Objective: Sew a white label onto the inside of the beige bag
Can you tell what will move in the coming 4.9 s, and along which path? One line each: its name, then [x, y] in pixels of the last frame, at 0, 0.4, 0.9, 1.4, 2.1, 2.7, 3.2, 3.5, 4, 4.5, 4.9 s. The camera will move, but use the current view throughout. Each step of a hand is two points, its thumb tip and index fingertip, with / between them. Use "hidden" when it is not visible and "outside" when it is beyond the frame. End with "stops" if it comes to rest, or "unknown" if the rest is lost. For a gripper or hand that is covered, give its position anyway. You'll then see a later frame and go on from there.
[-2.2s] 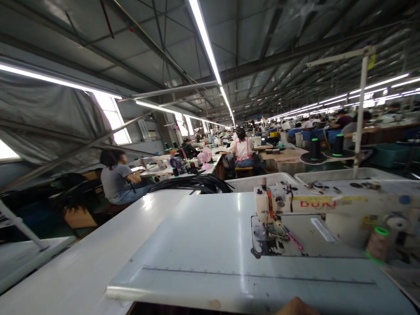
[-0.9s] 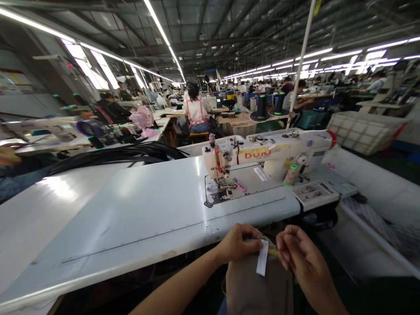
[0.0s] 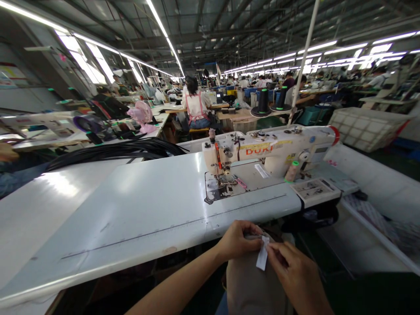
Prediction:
beige bag with white label: [256, 280] [256, 280] [256, 280] [256, 280] [255, 282] [255, 285] [257, 288] stops
left hand: [263, 244]/[263, 238] [263, 244]/[262, 237] [263, 244]/[262, 238] [262, 244]/[261, 237] [261, 244]/[261, 242] [261, 245]/[264, 247] [260, 246]/[263, 245] [261, 245]/[262, 245] [261, 245]/[263, 245] [259, 244]/[262, 240] [262, 248]/[264, 245]

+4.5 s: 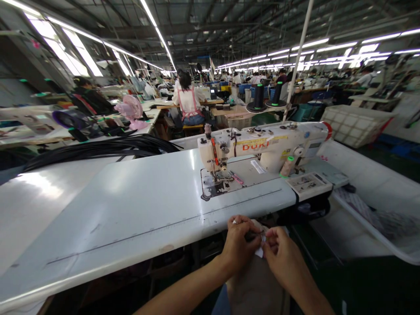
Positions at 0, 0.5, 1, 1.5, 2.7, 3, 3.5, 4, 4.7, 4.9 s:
beige bag with white label: [255, 280] [255, 281] [258, 273] stops
left hand: [257, 238]/[259, 234] [259, 241]/[262, 238] [260, 238]/[262, 233] [263, 240]/[263, 234] [266, 237]/[264, 234] stops
right hand: [266, 240]/[267, 238] [270, 232]/[271, 232] [262, 229]/[261, 232] unknown

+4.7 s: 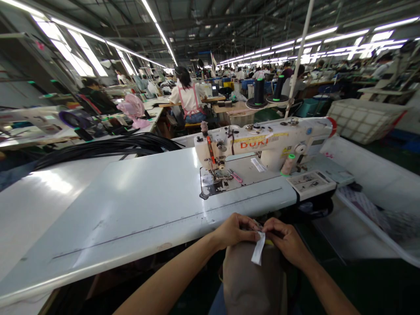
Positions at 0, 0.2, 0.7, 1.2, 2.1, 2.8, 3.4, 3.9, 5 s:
right hand: [263, 232]/[262, 236] [263, 232]/[262, 236] [262, 232]/[261, 236] [263, 233]/[264, 238] [262, 230]/[269, 226] [265, 243]/[259, 242] [272, 235]/[268, 235] [283, 252]/[278, 257] [264, 240]/[260, 243]

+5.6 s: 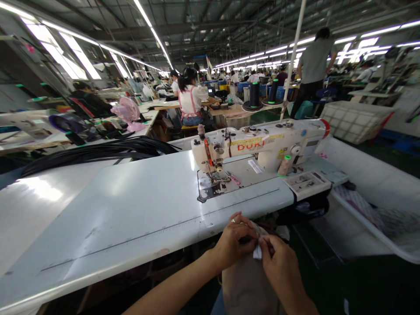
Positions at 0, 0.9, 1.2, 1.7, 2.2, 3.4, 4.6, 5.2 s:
left hand: [257, 243]/[260, 242] [257, 239]/[258, 236] [256, 240]/[258, 235] [258, 241]/[260, 236] stops
right hand: [263, 239]/[259, 244] [274, 248]/[264, 236] [270, 229]/[268, 236] [263, 225]/[263, 230] [272, 217]/[275, 216] [266, 218]/[266, 223] [262, 235]/[268, 249] [263, 222]/[267, 228]

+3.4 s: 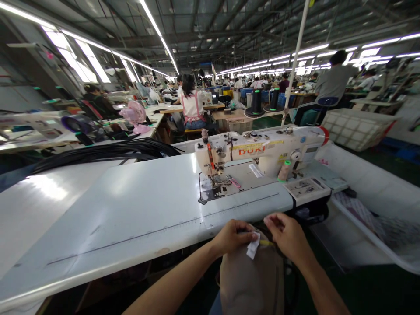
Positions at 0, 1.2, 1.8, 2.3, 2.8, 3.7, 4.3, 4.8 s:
beige bag with white label: [251, 277] [251, 280] [253, 278] [253, 273] [254, 271] [256, 257] stops
pink thread snips: [235, 183] [235, 183] [235, 183] [235, 183] [235, 183] [235, 180] [257, 187] [274, 225]
hand sewing needle with thread: [265, 220] hidden hidden hidden [268, 202] [245, 199] [240, 193] [257, 187]
left hand: [258, 236]/[258, 238] [257, 237]/[258, 234] [260, 240]/[259, 236] [259, 238]/[259, 234] [262, 237]/[262, 234] [242, 197]/[246, 201] [239, 192]/[242, 194] [257, 185]/[257, 188]
right hand: [263, 220]/[263, 224] [259, 236]/[264, 249] [260, 223]/[263, 229] [265, 234]/[261, 237] [272, 201]/[270, 204] [247, 185]/[240, 182] [260, 186]/[256, 188] [281, 221]/[272, 225]

